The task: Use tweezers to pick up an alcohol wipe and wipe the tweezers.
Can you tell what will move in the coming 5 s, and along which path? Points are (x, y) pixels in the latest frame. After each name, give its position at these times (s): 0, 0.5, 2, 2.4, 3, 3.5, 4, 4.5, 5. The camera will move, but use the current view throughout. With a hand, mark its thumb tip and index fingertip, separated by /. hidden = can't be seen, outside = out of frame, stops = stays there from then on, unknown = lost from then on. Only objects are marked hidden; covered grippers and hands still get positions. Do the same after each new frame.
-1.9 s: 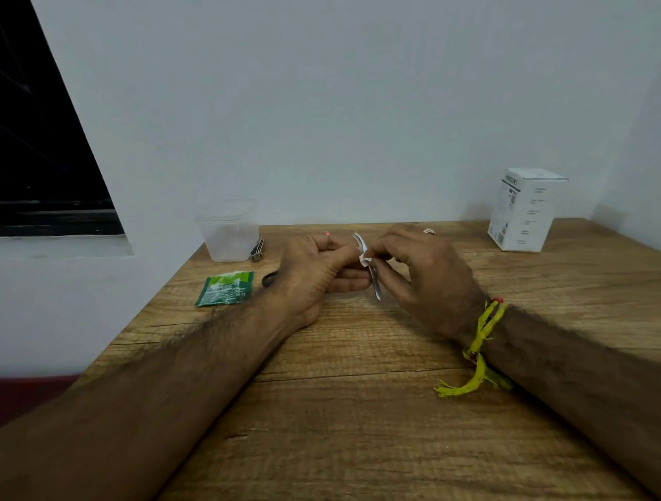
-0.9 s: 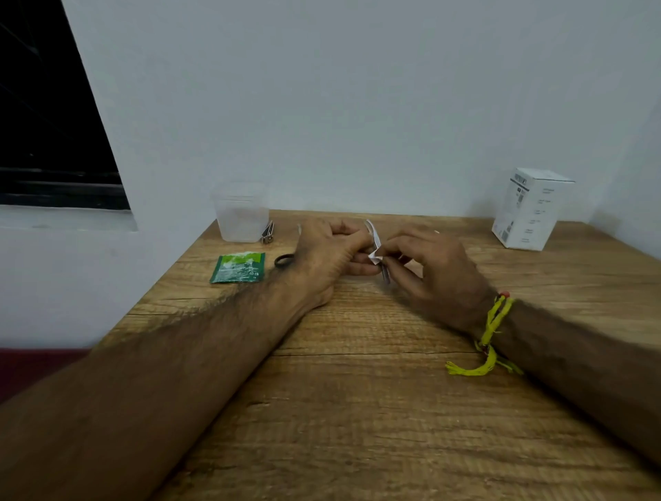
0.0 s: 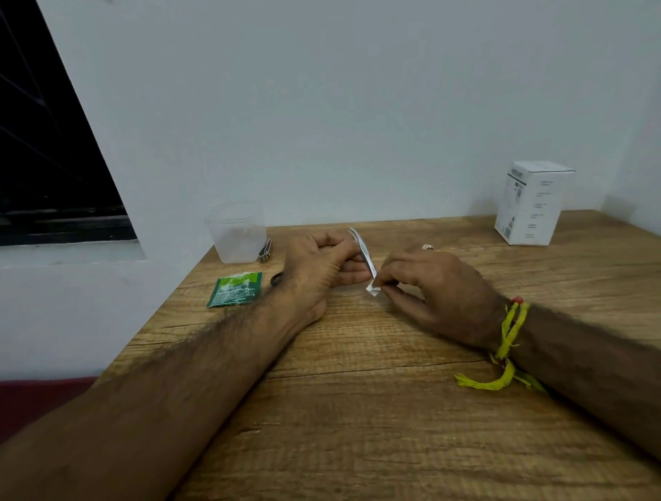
metal tweezers: (366, 255) (364, 255) (390, 268) (388, 266) (389, 266) (403, 251) stops
small white alcohol wipe: (373, 290) (378, 290) (401, 242) (398, 243) (396, 252) (415, 233) (406, 239) (398, 250) (407, 233)
left hand: (361, 249)/(360, 251) (358, 243)/(354, 244) (389, 257)/(393, 250) (386, 260)/(393, 248) (384, 262)/(388, 247) (399, 275)/(398, 256) (398, 276)/(389, 254) (398, 273)/(377, 248) (398, 277)/(388, 248)
right hand: (384, 289)/(377, 288) (385, 286)/(378, 286) (399, 244)/(390, 247) (397, 249)/(387, 251) (398, 250)/(388, 254) (409, 238)/(404, 237) (405, 250)/(402, 246) (399, 258)/(398, 256) (409, 244)/(408, 240)

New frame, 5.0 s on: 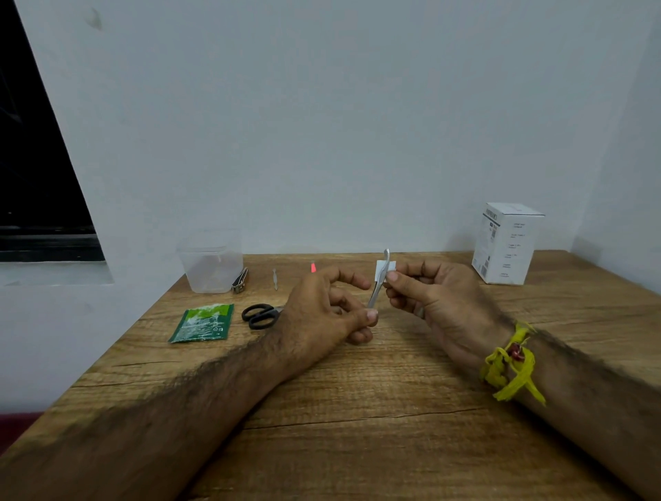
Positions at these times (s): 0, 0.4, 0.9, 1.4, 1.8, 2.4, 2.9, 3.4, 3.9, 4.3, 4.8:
small white alcohol wipe: (384, 271) (383, 271) (382, 269) (400, 256) (399, 260) (407, 257) (408, 252) (404, 256) (402, 259) (388, 265) (380, 271)
left hand: (375, 315)/(365, 285) (375, 317)/(369, 295) (366, 304)/(374, 291) (372, 302)/(374, 299) (372, 304)/(378, 276) (368, 299)/(373, 286) (371, 301)/(377, 287) stops
right hand: (387, 282)/(386, 278) (386, 278)/(387, 273) (386, 277)/(387, 266) (399, 260)/(400, 259) (398, 264)/(396, 263) (403, 261)/(402, 262) (405, 256)/(404, 258) (400, 260)/(397, 264) (397, 264)/(393, 263) (391, 267)/(386, 269) (384, 271)/(380, 272)

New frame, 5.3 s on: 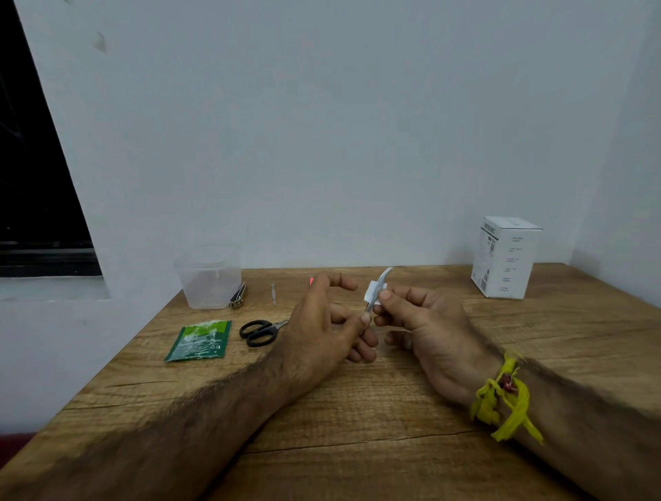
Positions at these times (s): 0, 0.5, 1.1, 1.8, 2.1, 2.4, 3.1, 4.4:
metal tweezers: (373, 301) (374, 297) (376, 298) (375, 298) (374, 294) (375, 296) (376, 296) (358, 290)
left hand: (365, 314)/(355, 289) (367, 315)/(358, 286) (368, 316)/(362, 286) (364, 311)/(363, 285) (365, 310)/(361, 284) (365, 312)/(364, 289) (367, 310)/(362, 286) (359, 306)/(353, 306)
right hand: (378, 293)/(372, 295) (378, 291)/(373, 294) (386, 278)/(381, 280) (381, 297)/(381, 294) (374, 306)/(374, 305) (373, 309)/(376, 312) (373, 314)/(376, 317) (382, 297)/(390, 296)

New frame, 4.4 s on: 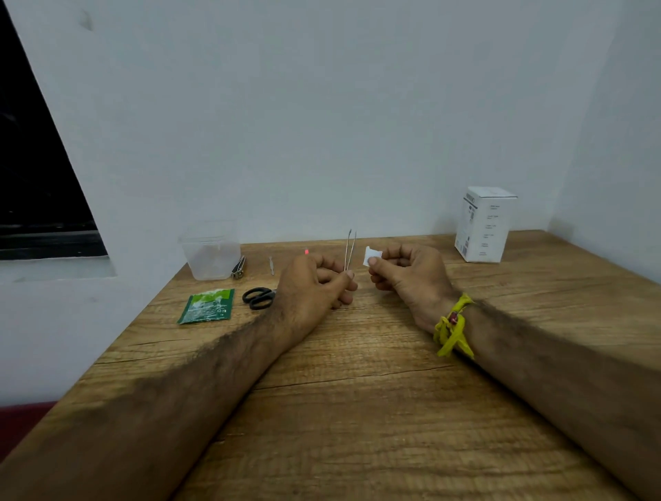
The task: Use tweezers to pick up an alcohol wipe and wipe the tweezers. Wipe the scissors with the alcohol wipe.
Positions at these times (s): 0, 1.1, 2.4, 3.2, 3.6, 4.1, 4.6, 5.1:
metal tweezers: (348, 257) hidden (210, 266) stops
small white alcohol wipe: (372, 256) (326, 220) (337, 213) (320, 231) (305, 240) (304, 250) (323, 236) (321, 243)
small black-handled scissors: (261, 297) (261, 297) (294, 267) (311, 275) (311, 264) (313, 275) stops
left hand: (349, 271)/(344, 271) (191, 221)/(181, 222) (303, 269)/(296, 261) (325, 279)/(310, 273) (325, 271)/(318, 265) (326, 270)/(317, 267) (320, 263)/(302, 246) (309, 247)/(317, 252)
right hand: (369, 263)/(377, 262) (327, 220)/(327, 224) (340, 211)/(339, 213) (323, 231)/(323, 232) (317, 245)/(317, 245) (318, 252)/(312, 250) (329, 239)/(328, 234) (325, 250)/(324, 243)

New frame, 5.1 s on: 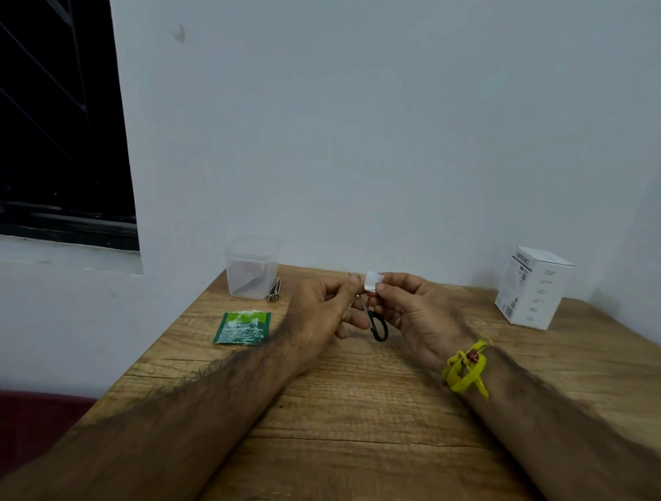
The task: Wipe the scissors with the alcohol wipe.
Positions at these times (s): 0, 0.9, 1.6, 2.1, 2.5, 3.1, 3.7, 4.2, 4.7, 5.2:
small black-handled scissors: (367, 310) (362, 310) (364, 306) (366, 303) (372, 305) (375, 312) (372, 310) (375, 323) (371, 309) (371, 307)
left hand: (361, 283)/(366, 289) (363, 291)/(359, 293) (360, 284)/(359, 286) (365, 287)/(364, 285) (377, 311)/(364, 290) (380, 315)/(369, 305) (380, 313)/(366, 307) stops

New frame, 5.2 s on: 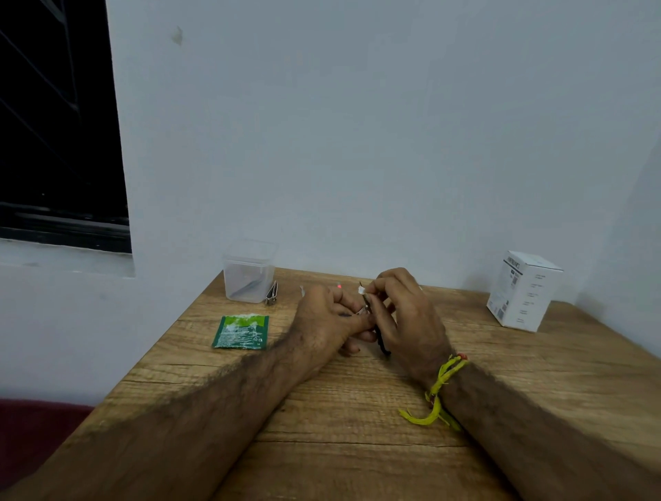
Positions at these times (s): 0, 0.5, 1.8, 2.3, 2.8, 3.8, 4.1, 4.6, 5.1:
small white alcohol wipe: (362, 290) (363, 286) (371, 292) (362, 307) (373, 306) (370, 315) (369, 317) (365, 319) (373, 330)
small black-handled scissors: (369, 311) (370, 312) (375, 309) (367, 303) (372, 304) (365, 296) (364, 296) (358, 294) (358, 296)
left hand: (380, 317)/(364, 314) (381, 318)/(363, 314) (376, 323)/(367, 311) (376, 321)/(367, 311) (373, 315)/(369, 303) (358, 300)/(360, 300) (356, 299)/(358, 301) (351, 295)/(353, 300) (350, 296)/(351, 300)
right hand: (370, 295)/(369, 293) (371, 291)/(369, 290) (383, 298)/(381, 297) (372, 308)/(372, 308) (384, 305)/(383, 308) (378, 314)/(379, 315) (377, 316)/(377, 318) (375, 322)/(375, 323) (386, 330)/(384, 332)

